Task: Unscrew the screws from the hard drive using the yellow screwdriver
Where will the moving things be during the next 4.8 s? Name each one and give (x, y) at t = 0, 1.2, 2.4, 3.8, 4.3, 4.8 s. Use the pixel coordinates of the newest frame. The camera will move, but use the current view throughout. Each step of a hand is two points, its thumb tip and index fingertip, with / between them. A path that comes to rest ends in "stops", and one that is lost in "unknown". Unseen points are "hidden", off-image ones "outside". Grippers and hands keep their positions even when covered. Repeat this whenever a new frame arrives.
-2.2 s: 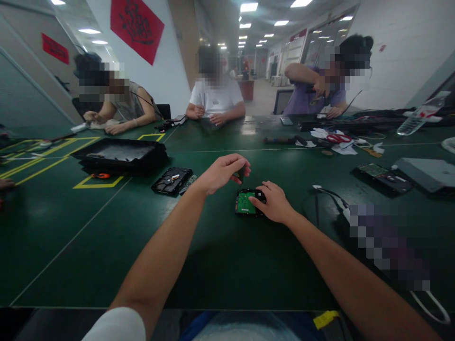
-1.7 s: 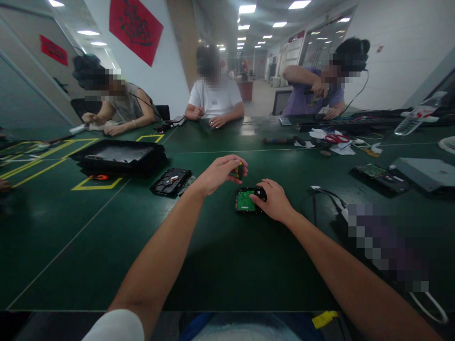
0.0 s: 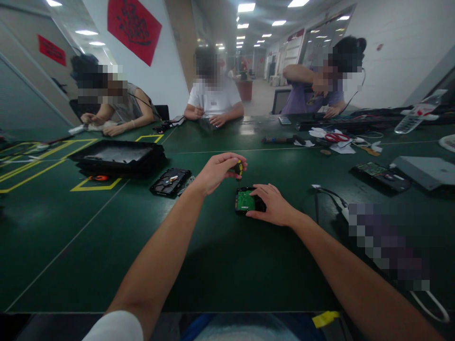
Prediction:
right hand: (248, 214)/(250, 196) (250, 205)/(250, 196) stops

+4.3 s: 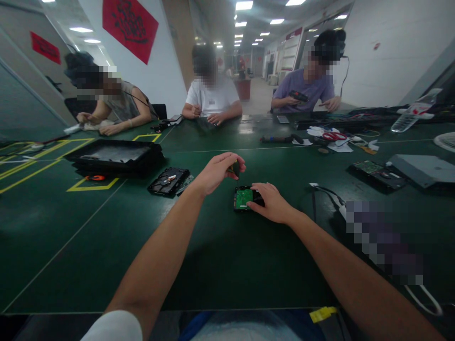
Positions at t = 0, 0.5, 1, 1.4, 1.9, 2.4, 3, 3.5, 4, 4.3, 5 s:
left hand: (240, 156)/(244, 164) (243, 160)/(242, 164) (242, 160)/(245, 165) (239, 158)/(241, 161) (246, 161)/(242, 166) (248, 162)/(239, 167) (240, 157)/(245, 162) (249, 164)/(246, 164) (238, 156)/(243, 163) stops

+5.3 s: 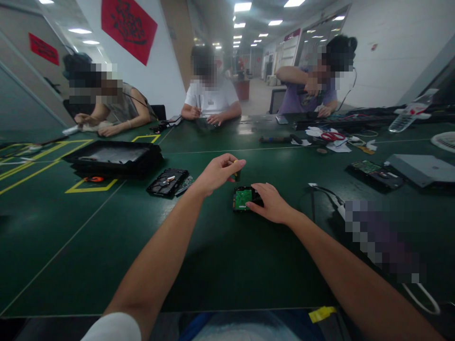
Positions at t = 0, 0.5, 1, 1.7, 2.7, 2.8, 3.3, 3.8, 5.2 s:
left hand: (247, 161)/(241, 168) (237, 156)/(243, 163) (238, 161)/(239, 165) (241, 160)/(238, 167) (244, 163)/(245, 168) (241, 160)/(244, 167) (245, 161)/(241, 166) (240, 158)/(244, 165) (245, 161)/(239, 169)

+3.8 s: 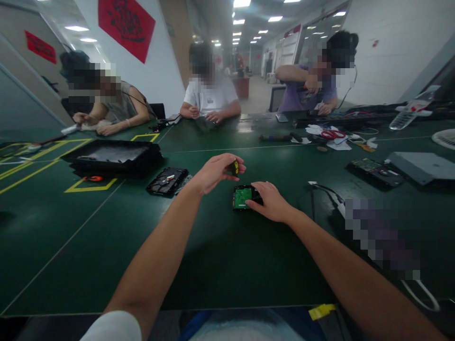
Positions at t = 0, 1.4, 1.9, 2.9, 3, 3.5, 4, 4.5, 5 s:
left hand: (239, 157)/(243, 164) (245, 160)/(238, 168) (239, 160)/(235, 164) (241, 175)/(242, 160) (243, 175)/(239, 161) (239, 177)/(248, 162) stops

